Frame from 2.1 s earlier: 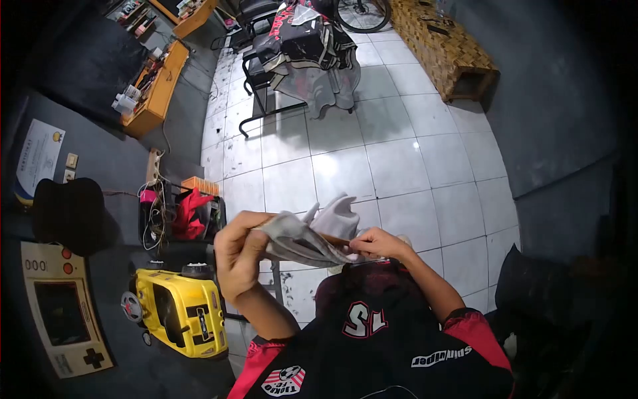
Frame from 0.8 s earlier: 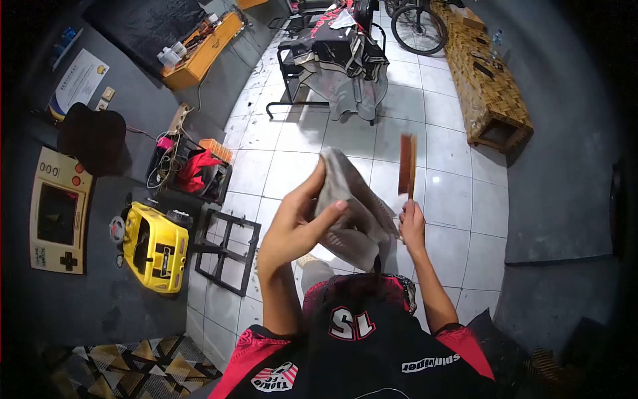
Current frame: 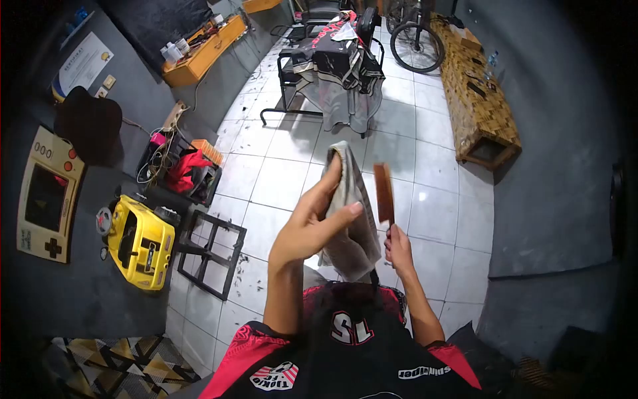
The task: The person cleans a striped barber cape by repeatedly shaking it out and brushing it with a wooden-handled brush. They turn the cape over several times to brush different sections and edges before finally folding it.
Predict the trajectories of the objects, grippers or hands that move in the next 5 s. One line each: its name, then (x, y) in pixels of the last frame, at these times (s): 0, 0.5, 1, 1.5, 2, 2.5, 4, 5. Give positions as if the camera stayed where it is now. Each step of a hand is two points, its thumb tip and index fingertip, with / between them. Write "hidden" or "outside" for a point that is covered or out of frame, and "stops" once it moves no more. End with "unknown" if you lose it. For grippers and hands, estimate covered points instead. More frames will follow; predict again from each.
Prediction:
gray striped barber cape: (353, 224) (321, 237) (315, 246) (300, 251) (291, 243) (296, 246) (331, 234) (343, 221)
wooden-handled brush: (385, 201) (374, 272) (366, 185) (377, 259) (339, 251) (360, 202) hidden (377, 199)
left hand: (357, 209)/(342, 159) (332, 187)/(310, 138) (342, 200)/(326, 163) (313, 203)/(295, 166) (318, 198)/(305, 167) (312, 214)/(305, 167) (346, 207)/(298, 160) (322, 187)/(304, 150)
right hand: (395, 230)/(387, 240) (370, 269)/(377, 271) (367, 229)/(352, 234) (378, 261)/(385, 267) (344, 256)/(345, 263) (374, 233)/(369, 240) (386, 254)/(388, 257) (385, 234)/(379, 239)

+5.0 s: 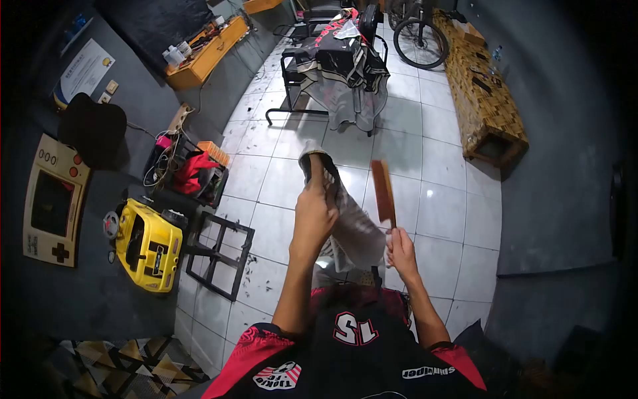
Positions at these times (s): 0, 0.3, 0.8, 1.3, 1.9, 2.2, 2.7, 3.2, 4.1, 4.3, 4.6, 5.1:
gray striped barber cape: (351, 224) (337, 214) (344, 230) (336, 222) (348, 218) (349, 220) (336, 214) (344, 211) (343, 211) (335, 212) (337, 215) (336, 208)
wooden-handled brush: (385, 199) (350, 241) (379, 204) (382, 260) (360, 217) (391, 250) (350, 233) (398, 187) (396, 175) (362, 215) (386, 239) (361, 188)
left hand: (329, 190)/(310, 153) (328, 182)/(277, 152) (308, 184)/(315, 177) (299, 175)/(306, 168) (339, 185)/(293, 141) (332, 184)/(274, 142) (334, 179)/(269, 141) (343, 191)/(267, 147) (347, 183)/(273, 157) (350, 179)/(272, 158) (332, 170)/(252, 158) (348, 173)/(272, 154)
right hand: (394, 235)/(387, 240) (361, 255)/(361, 253) (391, 233)/(387, 236) (389, 264)/(394, 266) (377, 246)/(376, 236) (398, 257)/(401, 261) (362, 251)/(358, 249) (408, 224)/(402, 224) (399, 224)/(388, 224) (373, 241)/(369, 232) (395, 254)/(396, 257) (375, 240)/(370, 232)

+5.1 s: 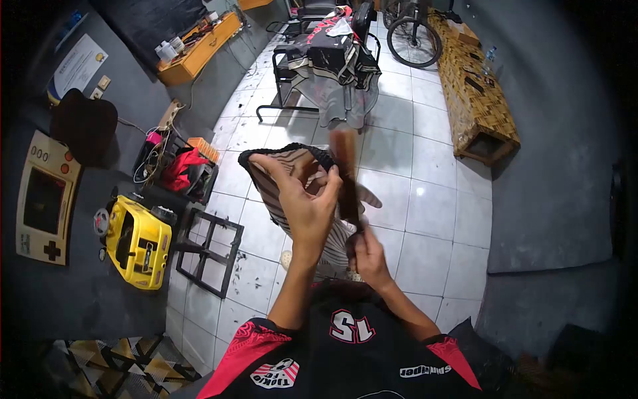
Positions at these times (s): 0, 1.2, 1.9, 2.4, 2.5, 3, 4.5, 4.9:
gray striped barber cape: (319, 204) (314, 211) (323, 212) (340, 203) (342, 193) (341, 215) (306, 231) (323, 224)
wooden-handled brush: (347, 185) (378, 257) (357, 252) (381, 177) (348, 230) (390, 205) (379, 270) (367, 184)
left hand: (332, 170)/(255, 151) (300, 190)/(232, 151) (312, 197)/(255, 139) (349, 195)/(303, 136) (349, 196)/(301, 133) (299, 187)/(302, 159) (276, 194)/(276, 174) (321, 203)/(311, 163)
right hand: (360, 237)/(355, 229) (382, 264)/(387, 266) (366, 260)/(365, 258) (374, 230)/(371, 214) (353, 240)/(352, 224) (396, 233)/(391, 235) (382, 270)/(389, 276) (372, 229)/(363, 233)

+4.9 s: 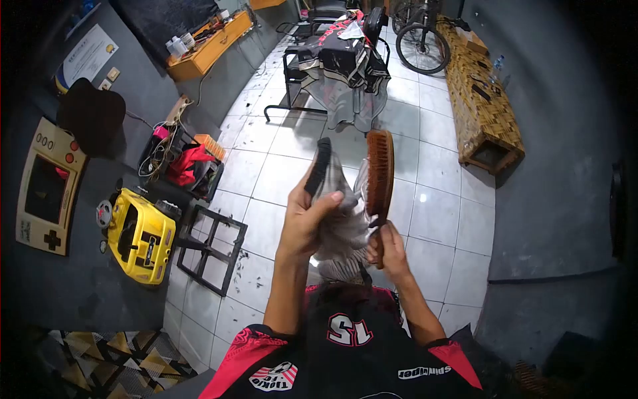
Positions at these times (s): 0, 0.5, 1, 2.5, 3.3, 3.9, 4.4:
gray striped barber cape: (341, 219) (334, 218) (352, 227) (320, 223) (320, 252) (328, 271) (306, 247)
wooden-handled brush: (380, 185) (379, 264) (376, 202) (371, 236) (365, 237) (358, 239) (384, 253)
left hand: (340, 198)/(330, 159) (314, 180)/(316, 160) (342, 173)/(351, 185) (256, 172)/(296, 156) (270, 207)/(309, 186) (313, 236)/(333, 225) (242, 189)/(262, 189)
right hand: (383, 228)/(374, 233) (383, 267)/(390, 270) (387, 229)/(386, 224) (361, 240)/(366, 234) (368, 237)/(372, 236) (365, 237)/(376, 224) (384, 259)/(395, 259)

